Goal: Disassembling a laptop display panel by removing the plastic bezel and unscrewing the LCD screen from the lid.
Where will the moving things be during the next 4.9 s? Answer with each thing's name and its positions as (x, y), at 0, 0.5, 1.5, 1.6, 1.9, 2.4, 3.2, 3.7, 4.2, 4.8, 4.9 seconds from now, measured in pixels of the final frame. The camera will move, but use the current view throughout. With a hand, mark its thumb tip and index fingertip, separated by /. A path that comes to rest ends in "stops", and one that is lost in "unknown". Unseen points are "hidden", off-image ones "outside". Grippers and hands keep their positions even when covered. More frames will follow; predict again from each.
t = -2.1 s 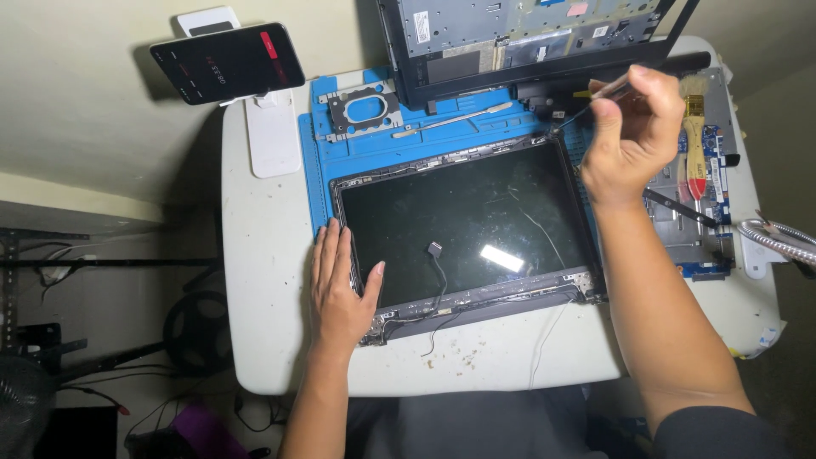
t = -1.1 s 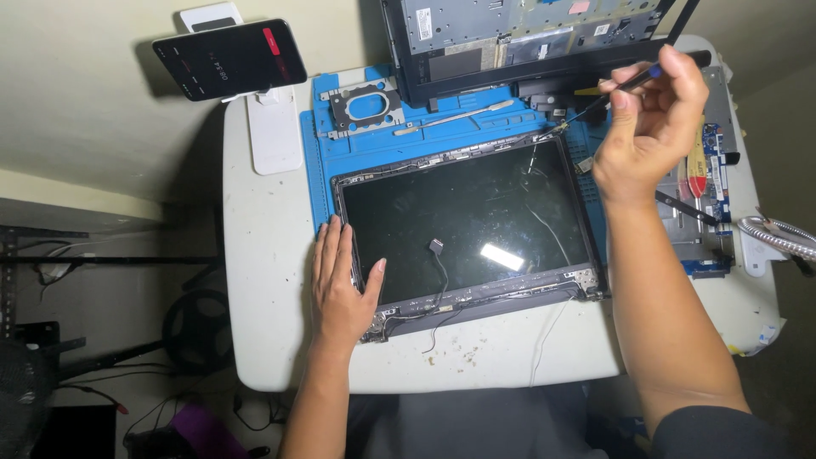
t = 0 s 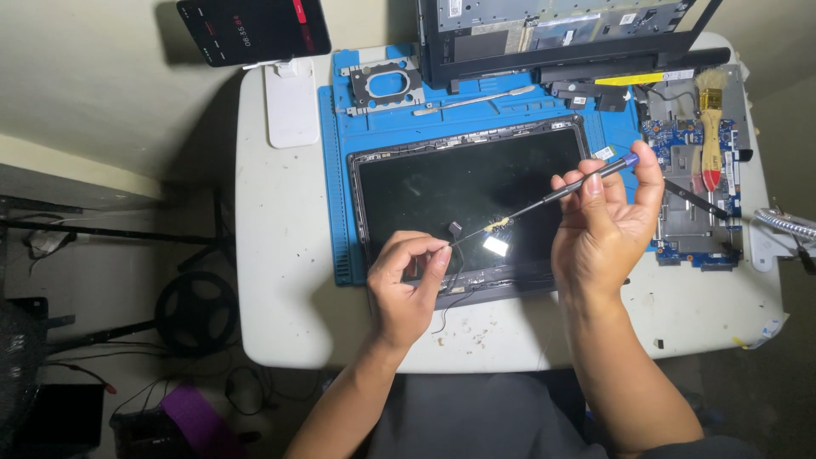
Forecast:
black precision screwdriver with blue cap: (546, 200) (509, 210) (393, 118) (393, 118) (383, 117) (373, 111) (360, 122) (348, 117) (355, 116) stops
left hand: (447, 247)/(446, 246) (451, 250)/(449, 246) (369, 232)/(366, 225) (369, 231)/(365, 225) stops
right hand: (596, 175)/(641, 147) (540, 187)/(579, 155) (404, 102)/(427, 68) (404, 101)/(424, 67) (400, 101)/(398, 66) (377, 90)/(375, 55) (374, 104)/(342, 81) (337, 103)/(333, 62) (368, 96)/(335, 78) (369, 89)/(339, 69) (355, 97)/(341, 71)

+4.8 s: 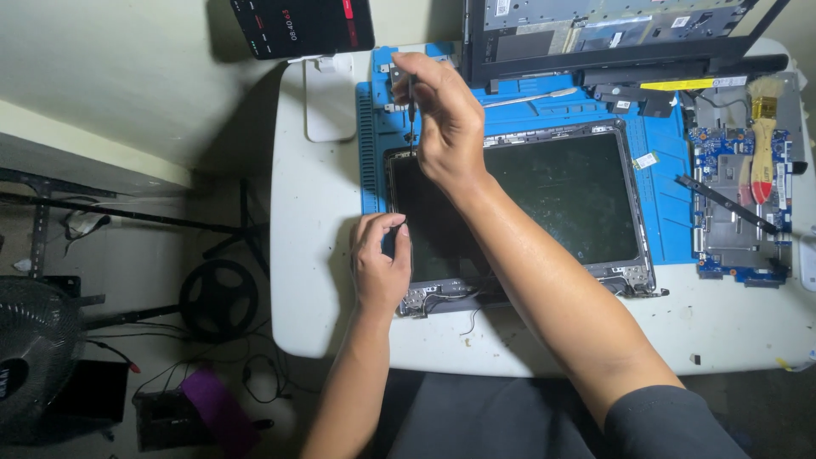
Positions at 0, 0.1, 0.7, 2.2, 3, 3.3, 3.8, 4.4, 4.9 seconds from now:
black precision screwdriver with blue cap: (412, 108) (410, 109) (431, 104) (535, 194) (478, 257) (446, 287) (448, 294) (450, 304) (452, 294)
left hand: (398, 229)/(403, 219) (398, 229)/(403, 220) (391, 227)/(401, 219) (470, 231)/(473, 225) (408, 255)/(412, 249) (426, 269)/(434, 259) (436, 297)/(437, 307) (426, 289)/(424, 304) (436, 292)/(437, 288)
right hand: (424, 83)/(399, 62) (410, 91)/(399, 64) (455, 94)/(440, 52) (581, 175)/(623, 135) (490, 246)/(505, 217) (453, 283)/(453, 266) (416, 335)/(411, 312) (428, 329)/(405, 324) (440, 321)/(403, 307)

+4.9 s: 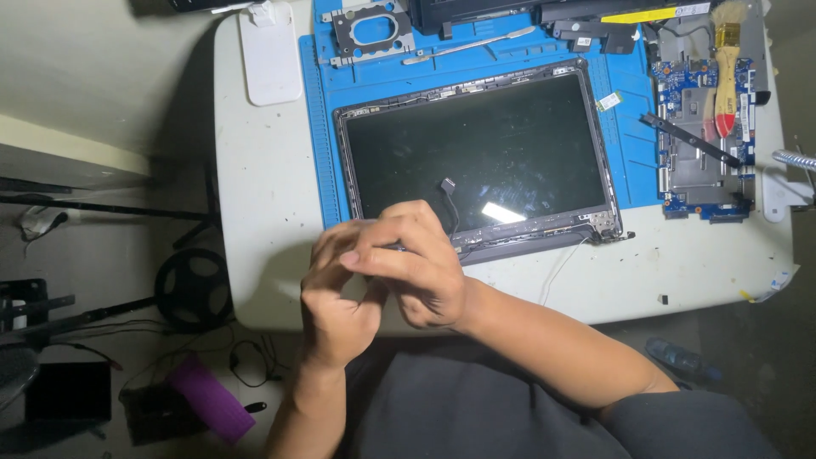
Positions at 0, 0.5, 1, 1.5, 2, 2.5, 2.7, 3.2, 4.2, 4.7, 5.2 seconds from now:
black precision screwdriver with blue cap: (393, 247) (386, 254) (380, 261) (439, 208) (505, 186) (517, 191) (601, 197) (705, 209) (677, 200) (677, 194) (690, 204)
left hand: (388, 251)/(387, 247) (383, 249)/(372, 257) (379, 274)/(348, 222) (382, 262)/(371, 229) (413, 238)/(407, 236) (446, 232)/(455, 219) (454, 231)/(459, 215) (426, 216)/(432, 208) (416, 221)/(420, 213) (430, 301)/(425, 233) (410, 244)/(394, 237)
right hand: (379, 276)/(341, 266) (398, 289)/(337, 280) (409, 285)/(369, 252) (466, 203)/(484, 161) (559, 165)/(607, 123) (552, 181)/(594, 135) (669, 176)/(736, 142) (750, 204)/(815, 187) (682, 226)/(703, 185) (681, 198)/(718, 173) (708, 199)/(745, 193)

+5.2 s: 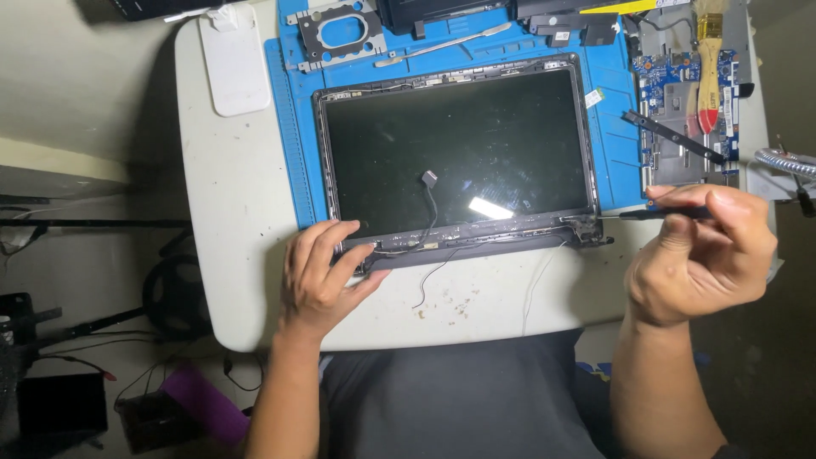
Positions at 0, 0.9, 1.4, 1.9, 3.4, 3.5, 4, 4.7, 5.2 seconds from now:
black precision screwdriver with blue cap: (663, 213) (619, 195) (624, 222) (650, 216) (519, 246) (512, 248) (413, 308) (278, 259) (276, 265)
laptop lid with hinges: (458, 166) (456, 171) (455, 193) stops
black display cable with connector: (435, 214) (432, 296) (402, 307) (394, 313) (431, 298) stops
left hand: (384, 257)/(367, 251) (408, 265)/(365, 276) (412, 266)/(364, 283) (413, 273)/(367, 292) (468, 300)/(458, 297) (465, 302)/(454, 296) (375, 344)/(375, 336) (301, 279)/(270, 272) (400, 279)/(338, 244)
right hand: (681, 207)/(718, 202) (636, 171)/(649, 148) (653, 197)/(657, 165) (684, 194)/(717, 177) (584, 218)/(617, 187) (576, 221)/(606, 191) (505, 271)/(504, 244) (555, 94)/(519, 78) (554, 80)/(528, 83)

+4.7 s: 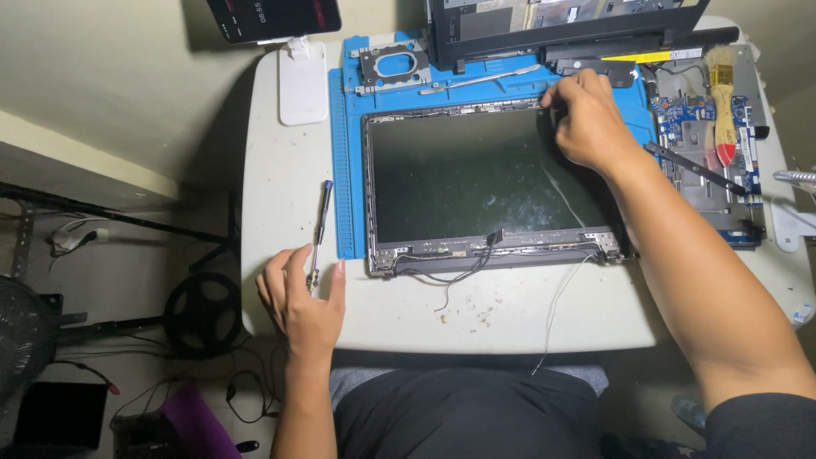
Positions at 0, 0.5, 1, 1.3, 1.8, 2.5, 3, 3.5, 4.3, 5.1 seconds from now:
LCD screen panel: (487, 176) (491, 180) (494, 165) (497, 181) (519, 272) (535, 299) (532, 302) (532, 311) (532, 310) (527, 251)
left hand: (336, 262)/(310, 249) (428, 273)/(376, 227) (429, 272)/(361, 228) (437, 275)/(350, 220) (384, 308)/(385, 291) (385, 377)/(386, 326) (390, 382)/(388, 327) (386, 398)/(389, 338) (387, 402)/(389, 342) (360, 292)/(370, 261)
right hand: (582, 121)/(548, 106) (580, 110)/(556, 114) (548, 105)/(575, 90) (569, 129)/(618, 102) (673, 288)/(664, 273) (480, 181)/(455, 158) (517, 283)/(467, 249) (465, 255)/(460, 245) (455, 235)/(464, 241) (543, 171)/(505, 192)

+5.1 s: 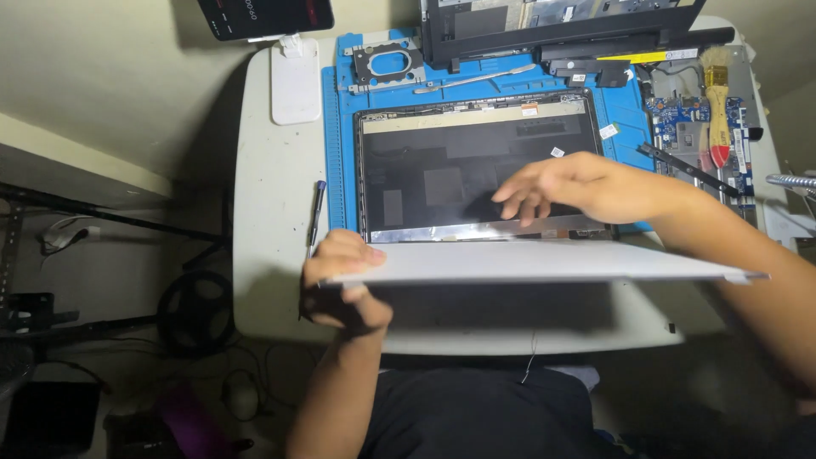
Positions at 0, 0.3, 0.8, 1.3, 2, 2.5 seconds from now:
LCD screen panel: (523, 261) (503, 182) (508, 77) outside outside outside
left hand: (352, 305)/(363, 271) (297, 167)/(316, 188) (359, 111)/(348, 132) outside outside outside
right hand: (539, 179)/(501, 199) (726, 146)/(607, 166) (648, 82)/(651, 59) outside/(703, 2) outside outside

